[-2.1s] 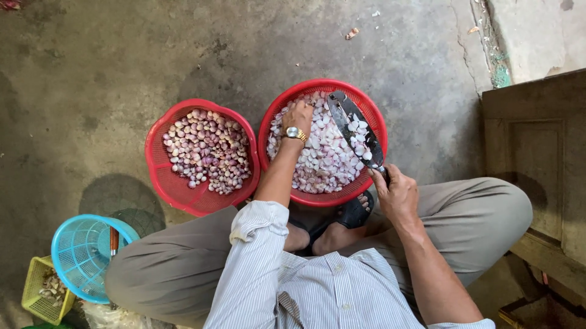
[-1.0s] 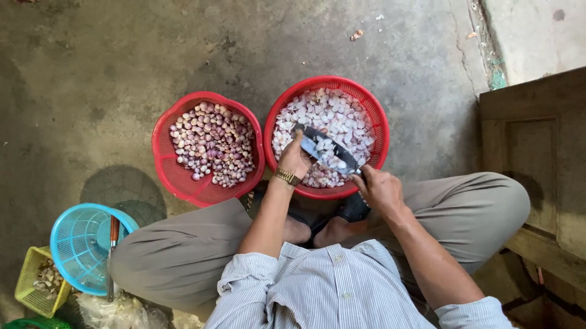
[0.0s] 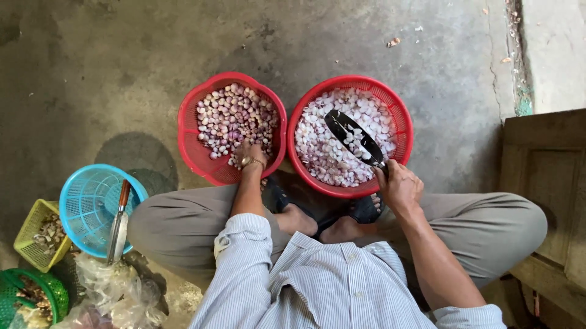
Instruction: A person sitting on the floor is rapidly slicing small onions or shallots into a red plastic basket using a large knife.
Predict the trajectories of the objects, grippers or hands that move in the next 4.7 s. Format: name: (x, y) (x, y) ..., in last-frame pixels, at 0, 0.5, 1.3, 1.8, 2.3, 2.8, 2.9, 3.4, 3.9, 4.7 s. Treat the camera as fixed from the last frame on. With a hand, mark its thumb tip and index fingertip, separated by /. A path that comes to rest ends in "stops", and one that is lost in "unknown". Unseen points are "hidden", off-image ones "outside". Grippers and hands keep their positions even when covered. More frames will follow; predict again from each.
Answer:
large dark-bladed slicing knife: (357, 142) (356, 142) (353, 138) (348, 149) (347, 148) (359, 141) (360, 141) (354, 144) (348, 147) (353, 143)
left hand: (257, 139)/(247, 134) (256, 144)/(248, 141) (337, 148)/(340, 145) (328, 134)/(328, 138) (330, 132)/(326, 139) (262, 136)/(262, 136) (254, 146)/(251, 147) (256, 131)/(257, 135) (308, 129)/(312, 129) (331, 131)/(335, 141)
right hand: (375, 170)/(386, 168) (372, 172)/(382, 168) (368, 170)/(378, 173) (368, 176)/(378, 181) (365, 178)/(377, 181) (373, 171)/(383, 176) (372, 170)/(382, 175) (370, 174)/(378, 175) (367, 177)/(375, 173) (368, 172)/(381, 179)

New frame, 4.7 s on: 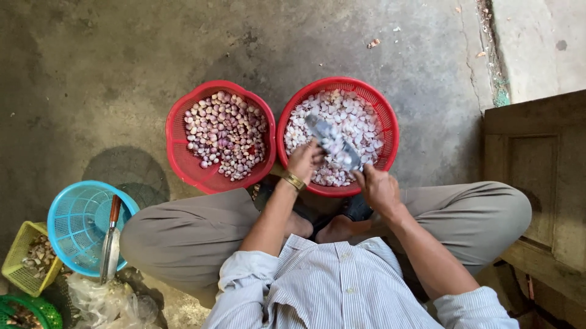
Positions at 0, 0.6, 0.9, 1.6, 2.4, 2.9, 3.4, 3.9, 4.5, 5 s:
left hand: (313, 136)/(318, 145) (314, 141)/(313, 146) (324, 152)/(323, 155) (242, 142)/(245, 150) (301, 136)/(310, 139) (314, 134)/(316, 140) (323, 139)/(318, 146) (322, 147)/(322, 152) (239, 152)/(243, 156) (271, 130)/(271, 125)

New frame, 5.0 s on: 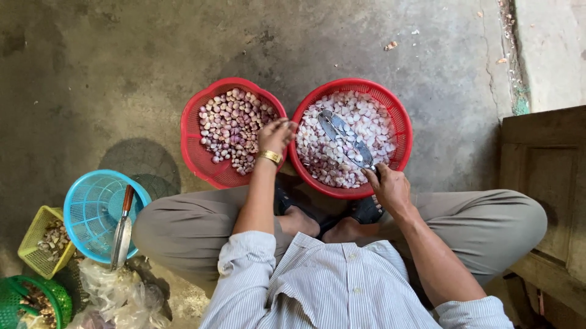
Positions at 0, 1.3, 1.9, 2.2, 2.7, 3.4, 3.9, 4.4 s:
large dark-bladed slicing knife: (350, 143) (345, 148) (350, 141) (360, 136) (358, 135) (361, 137) (351, 141) (346, 143)
left hand: (285, 125)/(284, 120) (321, 126)/(327, 140) (335, 138)/(334, 146) (331, 152)/(336, 146) (343, 155)/(341, 159) (252, 145)/(250, 149) (260, 140)/(254, 142) (305, 130)/(310, 132)
right hand: (366, 171)/(374, 171) (362, 176)/(374, 181) (366, 172)/(378, 176) (373, 168)/(384, 173) (375, 165)/(384, 161) (378, 167)/(388, 162) (368, 172)/(379, 167) (366, 173)/(374, 172)

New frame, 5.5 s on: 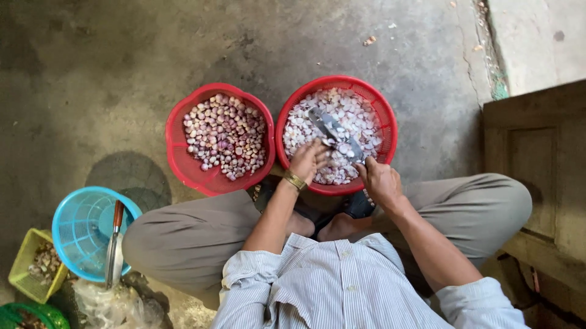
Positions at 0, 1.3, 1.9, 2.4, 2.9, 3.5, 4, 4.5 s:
large dark-bladed slicing knife: (339, 138) (341, 137) (345, 137) (341, 138) (325, 148) (333, 143) stops
left hand: (317, 138)/(322, 143) (326, 144)/(326, 145) (259, 158)/(257, 159) (255, 143)/(249, 143) (303, 137)/(302, 131) (313, 146)/(318, 140) (311, 135)/(316, 136) (314, 133)/(312, 145)
right hand: (356, 168)/(368, 173) (358, 166)/(370, 171) (358, 165)/(369, 168) (357, 166)/(366, 169) (349, 174)/(353, 170) (351, 171)/(363, 173) (355, 171)/(368, 177) (352, 174)/(366, 178)

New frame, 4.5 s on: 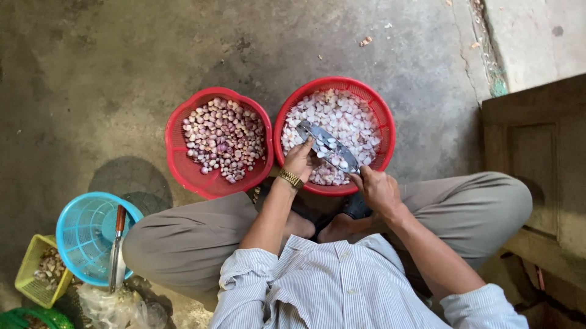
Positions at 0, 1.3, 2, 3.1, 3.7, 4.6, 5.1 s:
large dark-bladed slicing knife: (331, 149) (344, 140) (342, 141) (329, 147) (336, 140) (337, 141) (330, 150)
left hand: (311, 136)/(310, 148) (243, 152)/(241, 149) (248, 139)/(246, 147) (309, 145)/(313, 140) (319, 147)/(323, 146) (319, 143)/(322, 148) (312, 137)/(315, 155)
right hand: (351, 177)/(365, 180) (360, 167)/(371, 168) (358, 168)/(367, 170) (349, 175)/(362, 179) (353, 169)/(364, 173) (353, 169)/(365, 174) (349, 176)/(363, 179)

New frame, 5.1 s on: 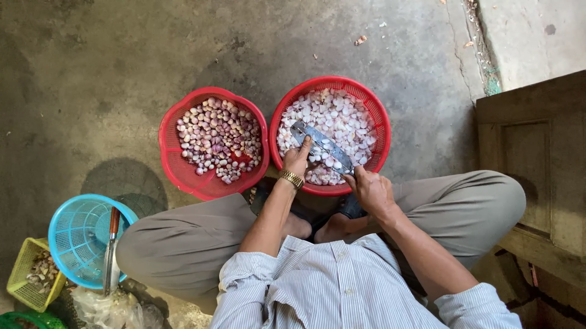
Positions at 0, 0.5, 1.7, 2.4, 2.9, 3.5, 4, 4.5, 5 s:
large dark-bladed slicing knife: (327, 151) (328, 151) (328, 154) (339, 140) (337, 142) (326, 155) (335, 145) (333, 148) (331, 150)
left hand: (309, 138)/(311, 155) (309, 138)/(309, 149) (306, 141)/(306, 147) (312, 147)/(311, 147) (299, 140)/(302, 143) (298, 141)/(299, 135) (309, 139)/(315, 141) (309, 138)/(313, 143) (309, 140)/(311, 147)
right hand: (346, 177)/(360, 179) (346, 178)/(360, 181) (348, 178)/(361, 182) (355, 169)/(365, 174) (354, 170)/(363, 174) (349, 179)/(360, 178) (353, 173)/(366, 176) (351, 175)/(363, 180) (351, 177)/(364, 179)

